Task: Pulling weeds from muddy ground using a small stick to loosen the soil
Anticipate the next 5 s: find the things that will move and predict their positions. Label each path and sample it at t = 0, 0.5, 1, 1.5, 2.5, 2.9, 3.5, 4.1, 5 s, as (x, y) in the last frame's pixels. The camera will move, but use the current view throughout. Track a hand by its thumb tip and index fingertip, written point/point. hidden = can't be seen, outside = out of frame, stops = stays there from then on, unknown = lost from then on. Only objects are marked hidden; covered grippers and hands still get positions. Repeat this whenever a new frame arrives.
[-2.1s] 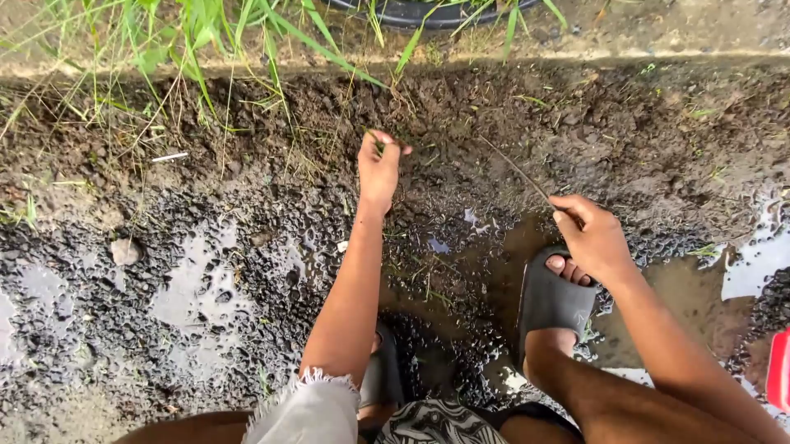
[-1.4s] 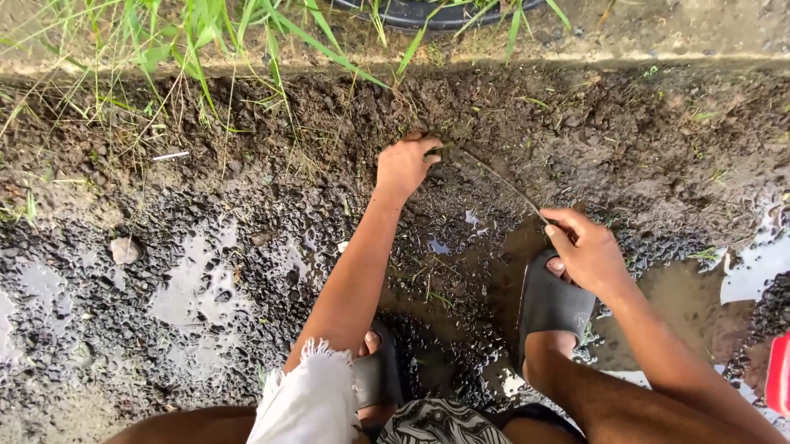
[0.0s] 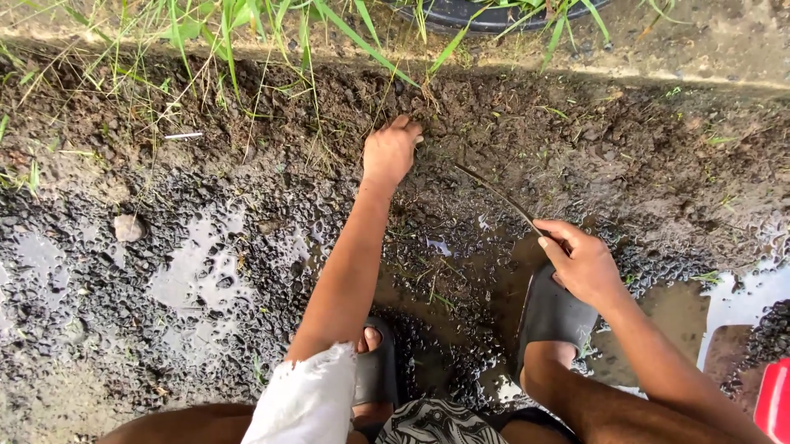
thin curved weeding blade: (511, 203) (517, 203) (520, 207) (539, 203) (611, 237) (616, 226) (632, 210) (637, 208) (648, 194)
small bunch of green weeds: hidden (399, 144) (413, 146) (427, 148) (503, 166) (516, 136) (515, 106) (571, 134) (559, 115)
left hand: (419, 141)/(414, 136) (414, 136)/(408, 144) (447, 147)/(436, 133) (441, 147)/(436, 140) (495, 169)/(502, 156) (518, 140)/(520, 133) (531, 107)/(528, 108) (591, 145)/(561, 122) (567, 121)/(561, 106)
right hand: (547, 242)/(537, 222) (548, 244)/(542, 223) (554, 248)/(544, 228) (568, 250)/(562, 228) (626, 295)/(630, 272) (634, 284)/(639, 259) (650, 269)/(654, 245) (650, 264)/(657, 245) (658, 242)/(659, 224)

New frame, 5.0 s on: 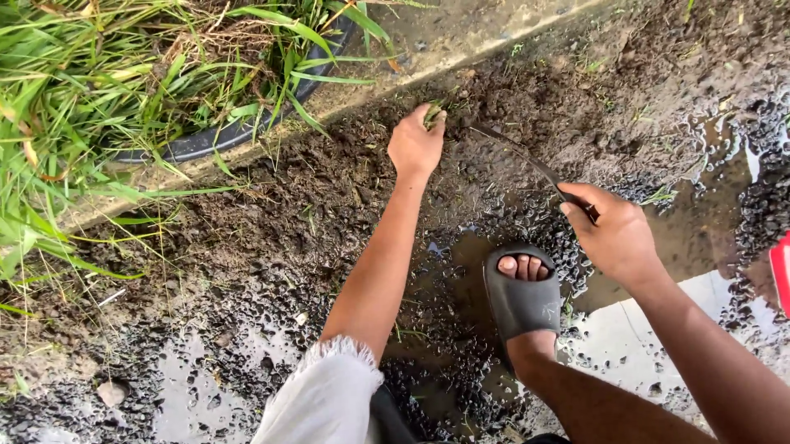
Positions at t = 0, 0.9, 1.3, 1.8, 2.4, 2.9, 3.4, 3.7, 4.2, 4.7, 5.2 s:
thin curved weeding blade: (538, 164) (543, 178) (551, 170) (532, 169) (541, 170) (505, 132) (511, 162) (498, 176) (494, 164) (470, 133) (473, 136)
small bunch of green weeds: (432, 116) (461, 103) (443, 115) (396, 133) (443, 107) (415, 116) (349, 164) (323, 195) (368, 153) (365, 132) (363, 168)
left hand: (441, 119)/(432, 105) (471, 104)/(456, 111) (460, 111)/(460, 110) (409, 134)/(411, 125) (441, 103)/(445, 96) (419, 116)/(417, 107) (366, 165)/(369, 163) (338, 193)/(340, 185) (384, 157)/(366, 156) (370, 135)/(364, 130) (370, 174)/(379, 165)
right hand: (567, 209)/(563, 188) (573, 226)/(571, 204) (581, 219)/(579, 199) (563, 214)/(559, 191) (572, 219)/(571, 197) (537, 168)/(526, 157) (544, 207)/(540, 186) (534, 224)/(529, 202) (528, 205)/(523, 184) (509, 173)/(502, 156) (505, 172)/(498, 156)

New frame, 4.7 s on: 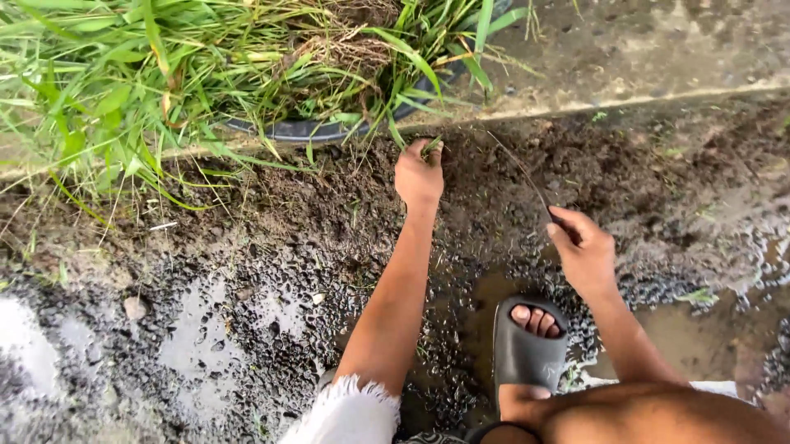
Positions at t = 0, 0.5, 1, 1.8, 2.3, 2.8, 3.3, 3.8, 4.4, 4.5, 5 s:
thin curved weeding blade: (530, 180) (531, 182) (559, 182) (569, 190) (577, 195) (580, 197) (628, 204) (664, 212) (687, 223) (680, 240) (691, 233)
small bunch of green weeds: (430, 148) (419, 182) (500, 213) (520, 217) (523, 220) (492, 199) (529, 158) (565, 153) (641, 151) (646, 146) (665, 147)
left hand: (433, 152)/(429, 145) (423, 189)/(434, 183) (500, 220)/(507, 204) (503, 219)/(521, 214) (513, 206)/(521, 212) (502, 205)/(512, 197) (544, 163)/(536, 157) (580, 162)/(570, 156) (644, 165)/(646, 149) (650, 159)/(656, 143) (665, 152)/(674, 144)
right hand: (556, 228)/(553, 211) (551, 225)/(549, 208) (573, 233)/(576, 212) (581, 243)/(584, 224) (588, 250)/(592, 232) (587, 250)/(594, 233) (618, 260)/(629, 244) (648, 273)/(659, 257) (677, 276)/(685, 259) (667, 280)/(681, 263) (675, 287)/(685, 269)

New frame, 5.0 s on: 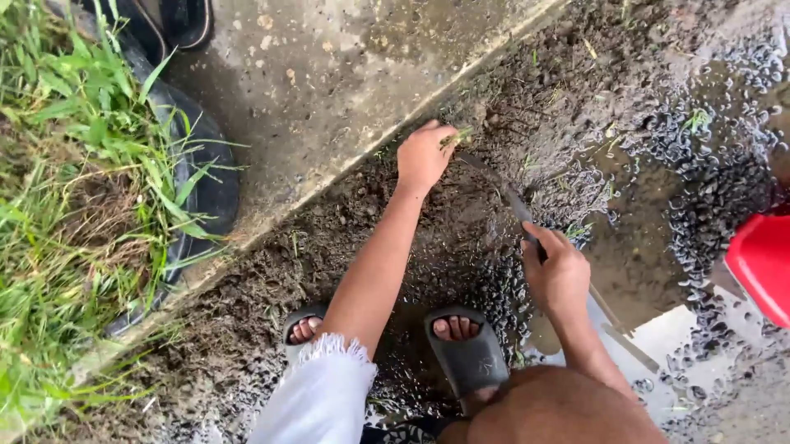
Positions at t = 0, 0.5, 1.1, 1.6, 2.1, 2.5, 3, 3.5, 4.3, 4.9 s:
thin curved weeding blade: (510, 196) (536, 205) (597, 236) (608, 235) (622, 235) (632, 244) (634, 245) (636, 245) (641, 249) (621, 232)
small bunch of green weeds: (454, 139) (427, 151) (514, 169) (524, 166) (563, 206) (561, 223) (587, 218) (597, 186) (612, 190) (554, 163)
left hand: (457, 143)/(460, 133) (435, 156)/(444, 148) (512, 178)/(521, 160) (519, 168)/(525, 163) (574, 209)/(570, 206) (563, 227)/(566, 226) (588, 229)/(585, 215) (592, 196)/(594, 184) (601, 197)/(607, 194) (561, 178)/(566, 165)
right hand: (525, 246)/(524, 227) (548, 258)/(551, 239) (591, 288)/(601, 272) (599, 299)/(611, 284) (610, 297)/(623, 283) (616, 304)/(629, 291) (619, 306)/(632, 292) (618, 303)/(633, 289) (625, 308)/(638, 294) (608, 290)/(621, 278)

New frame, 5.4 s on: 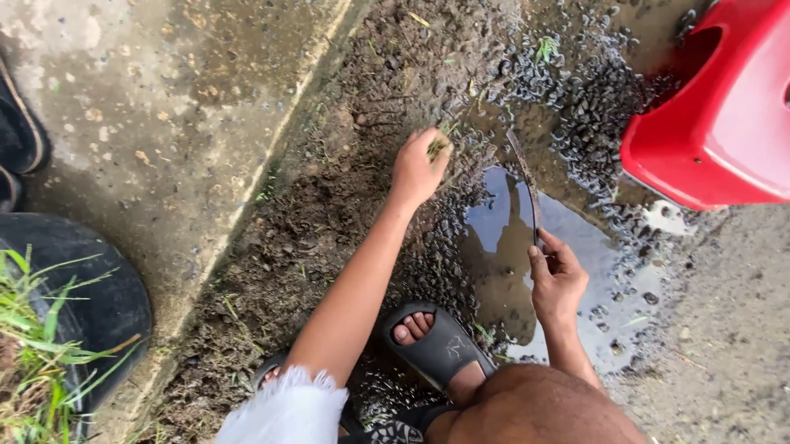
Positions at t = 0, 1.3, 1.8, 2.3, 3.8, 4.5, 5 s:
thin curved weeding blade: (532, 190) (505, 190) (499, 183) (464, 185) (426, 183) (411, 198) (431, 200)
small bunch of green weeds: (436, 148) (446, 141) (356, 134) (359, 171) (374, 158) (370, 162) (351, 184)
left hand: (450, 151)/(449, 150) (448, 143)/(454, 140) (373, 139)/(381, 132) (367, 183)/(361, 164) (361, 168)/(371, 157) (362, 175)/(364, 157) (351, 192)/(351, 178)
right hand: (538, 251)/(546, 235) (515, 248)/(522, 231) (511, 242)/(518, 224) (479, 244)/(485, 225) (460, 216)/(454, 206) (439, 233)/(431, 220) (464, 239)/(461, 228)

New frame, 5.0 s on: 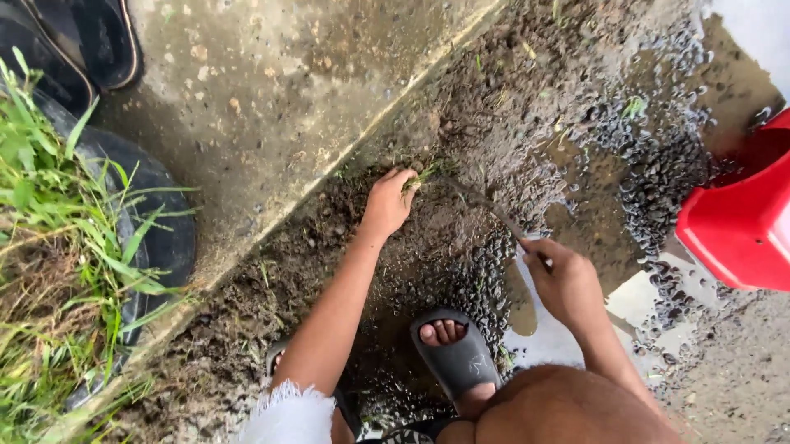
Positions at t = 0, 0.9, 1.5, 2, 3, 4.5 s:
thin curved weeding blade: (499, 213) (476, 218) (517, 235) (524, 232) (535, 227) (623, 155)
small bunch of green weeds: (416, 180) (367, 183) (456, 198) (456, 199) (461, 167) (494, 164)
left hand: (415, 188)/(417, 174) (376, 181)/(383, 182) (450, 197)/(463, 192) (461, 209)/(460, 202) (470, 172)/(467, 171) (514, 161)/(512, 168)
right hand: (525, 259)/(522, 247) (520, 256)/(506, 243) (555, 288)/(544, 271) (558, 289)/(548, 272) (566, 284)/(558, 268) (648, 205)/(641, 193)

